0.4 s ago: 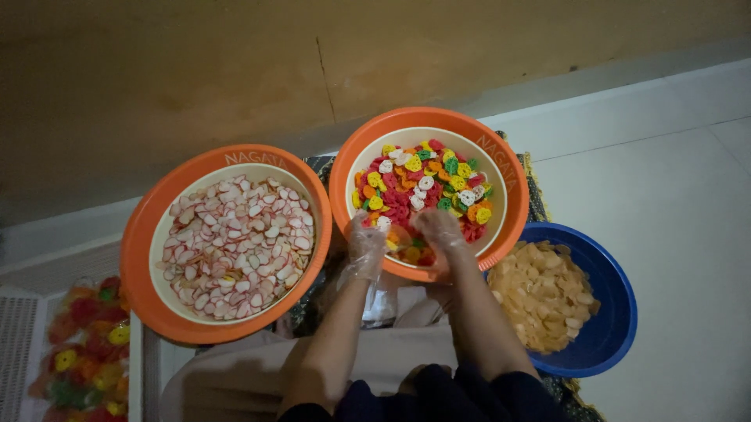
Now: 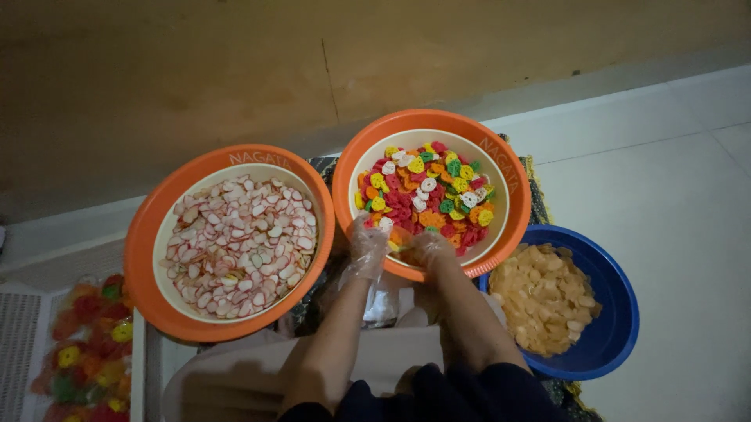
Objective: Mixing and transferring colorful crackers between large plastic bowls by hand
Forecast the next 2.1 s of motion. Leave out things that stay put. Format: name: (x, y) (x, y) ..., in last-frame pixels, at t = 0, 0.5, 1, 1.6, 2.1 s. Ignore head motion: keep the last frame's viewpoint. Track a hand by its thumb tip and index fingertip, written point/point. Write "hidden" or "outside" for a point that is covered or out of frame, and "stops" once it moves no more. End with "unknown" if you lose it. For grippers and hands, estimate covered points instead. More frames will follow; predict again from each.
left hand: (382, 233)/(365, 212) (384, 232)/(370, 214) (374, 218)/(371, 214) (388, 230)/(371, 216) (383, 233)/(369, 215)
right hand: (409, 253)/(409, 257) (404, 227)/(409, 217) (397, 231)/(388, 223) (415, 249)/(419, 234) (428, 256)/(424, 250)

